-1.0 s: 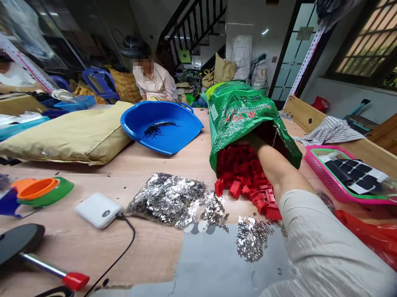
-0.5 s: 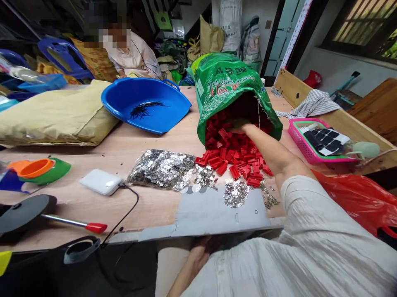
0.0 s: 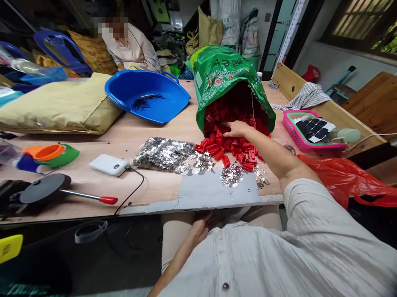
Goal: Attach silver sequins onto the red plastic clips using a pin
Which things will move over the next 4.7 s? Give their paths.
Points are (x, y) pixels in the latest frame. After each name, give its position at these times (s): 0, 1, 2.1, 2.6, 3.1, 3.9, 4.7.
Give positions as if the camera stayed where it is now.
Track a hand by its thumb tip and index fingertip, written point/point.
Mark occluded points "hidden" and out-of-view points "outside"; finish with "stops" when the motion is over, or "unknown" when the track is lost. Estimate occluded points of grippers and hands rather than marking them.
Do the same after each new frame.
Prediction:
heap of red plastic clips: (230, 142) (231, 142) (235, 144) (235, 142) (238, 149) stops
left hand: (213, 212)/(211, 210) (221, 225)/(221, 216) unknown
right hand: (223, 136)/(222, 123) (245, 147)/(246, 137) (249, 106)/(249, 101) unknown

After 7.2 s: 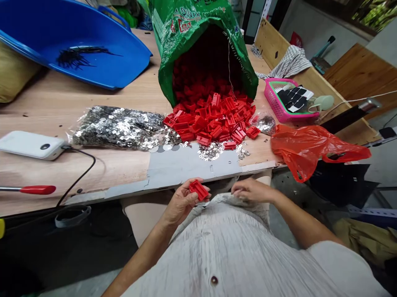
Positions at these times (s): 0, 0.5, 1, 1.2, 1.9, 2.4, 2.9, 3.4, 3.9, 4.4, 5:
red plastic clip: (199, 190) (195, 187) (197, 183) (195, 182) (197, 180) (199, 182) (202, 183) (202, 186) (206, 190) (203, 180) (203, 184)
left hand: (198, 193)/(202, 181) (191, 186)/(196, 173) (197, 185)/(196, 170) (199, 185)/(193, 172) (202, 185)/(194, 171) (194, 182)/(202, 167) (198, 181)/(204, 172) (198, 182)/(207, 173) (202, 182)/(211, 173) (208, 183)/(207, 172) (209, 188)/(207, 177)
right hand: (236, 192)/(234, 194) (243, 150)/(240, 149) (242, 159)/(243, 158) (245, 159)/(244, 158) (248, 159)/(247, 158) (251, 158)/(250, 157) (213, 175)/(208, 177) (214, 176)/(210, 176) (210, 181)/(217, 176) (210, 175)/(219, 172) (210, 181)/(217, 173)

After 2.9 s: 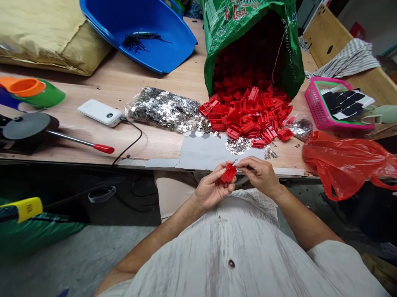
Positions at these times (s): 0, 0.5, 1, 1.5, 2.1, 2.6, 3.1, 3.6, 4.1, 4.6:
red plastic clip: (229, 173) (229, 176) (232, 181) (232, 170) (231, 174) (228, 174) (214, 159) (218, 157) (223, 160) (225, 161)
yellow-handled metal pin tool: hidden hidden (247, 169) (252, 166) (253, 165) (249, 167) (245, 160) (242, 154) stops
left hand: (226, 171)/(232, 163) (226, 171)/(235, 164) (231, 172)/(238, 165) (235, 174)/(237, 164) (236, 179)/(236, 168) (229, 179)/(229, 169) (217, 162)/(213, 148) (220, 161)/(217, 147) (229, 164)/(224, 155) (230, 164)/(228, 155)
right hand: (241, 168)/(235, 169) (242, 169)/(237, 168) (236, 173)/(243, 170) (237, 167)/(246, 167) (238, 173)/(243, 166) (237, 174)/(237, 167) (237, 153)/(234, 152) (237, 154)/(236, 153) (230, 152)/(230, 153) (231, 155)/(232, 155)

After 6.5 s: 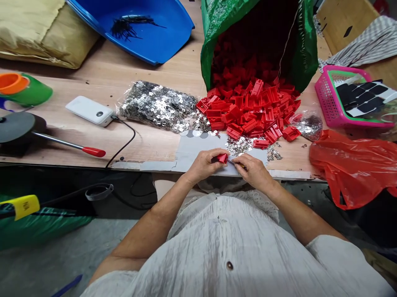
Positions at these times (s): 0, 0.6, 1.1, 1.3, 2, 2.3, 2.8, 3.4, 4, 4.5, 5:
red plastic clip: (222, 158) (222, 160) (224, 172) (225, 174) (227, 183) (223, 184) hidden hidden hidden hidden hidden
red plastic clip: (261, 144) (261, 144) (261, 144) (261, 144) (261, 144) (261, 144) (257, 149) (254, 154) (229, 175) (226, 171) (226, 173)
yellow-handled metal pin tool: (238, 164) (234, 163) hidden hidden hidden hidden hidden hidden hidden (284, 149) (255, 169)
left hand: (227, 165)/(230, 155) (228, 165)/(229, 157) (221, 165)/(220, 172) (220, 166)/(223, 172) (227, 178)/(222, 183) (231, 187)/(227, 182) (240, 197)/(242, 186) (241, 172)/(242, 160) (235, 167)/(234, 161) (234, 176)/(228, 162) (233, 178)/(227, 158)
right hand: (237, 165)/(230, 163) (236, 165)/(230, 162) (234, 178)/(225, 164) (233, 178)/(224, 166) (246, 163)/(239, 156) (267, 145)/(264, 139) (264, 147)/(263, 144) (252, 160)/(252, 148) (279, 144)/(277, 140) (274, 150)/(273, 149) (241, 169)/(240, 169)

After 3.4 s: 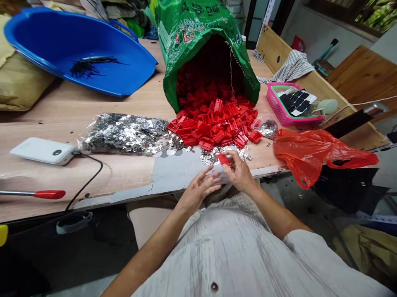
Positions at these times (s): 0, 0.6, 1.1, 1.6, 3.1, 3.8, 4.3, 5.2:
red plastic clip: (224, 160) (204, 184) (199, 180) (199, 181) (206, 197) (202, 185) (196, 186) (194, 177)
yellow-handled metal pin tool: hidden hidden (249, 151) (224, 172) (222, 179) (225, 171) (223, 169) (221, 165)
left hand: (214, 178)/(216, 168) (208, 175)/(208, 170) (208, 183)/(201, 172) (205, 185)/(199, 169) (204, 188)/(211, 174) (206, 187)/(205, 178) (198, 184)/(199, 174) (194, 177)/(194, 164)
right hand: (224, 166)/(222, 155) (248, 147)/(246, 144) (241, 153)/(241, 153) (212, 176)/(212, 176) (211, 187)/(215, 185) (216, 173)/(218, 171) (227, 154)/(225, 155) (211, 169)/(213, 170)

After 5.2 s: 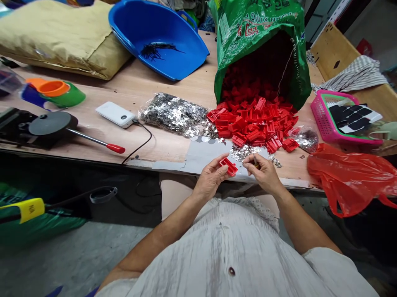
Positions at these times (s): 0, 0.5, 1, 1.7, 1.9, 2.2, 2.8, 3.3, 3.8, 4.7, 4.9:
red plastic clip: (228, 167) (230, 168) (233, 171) (226, 165) (228, 166) (227, 169) (225, 167) (226, 167) (226, 166) (229, 176) (227, 180)
yellow-handled metal pin tool: (254, 163) (251, 168) (248, 173) (244, 172) hidden hidden hidden (235, 171) hidden hidden hidden
left hand: (229, 166)/(229, 155) (231, 169)/(231, 156) (234, 173)/(234, 159) (232, 172)/(230, 159) (232, 172)/(233, 157) (230, 171)/(232, 158) (229, 173)/(230, 163) (231, 174)/(235, 165) (230, 172)/(234, 165) (226, 171)/(221, 176) (225, 176)/(220, 178)
right hand: (244, 164)/(244, 165) (239, 175)/(236, 177) (240, 177)/(240, 174) (239, 174)/(233, 168) (237, 176)/(229, 173) (237, 177)/(233, 176) (249, 164)/(243, 156) (235, 173)/(232, 172) (234, 173)/(230, 172) (229, 181)/(229, 172) (235, 184)/(234, 172)

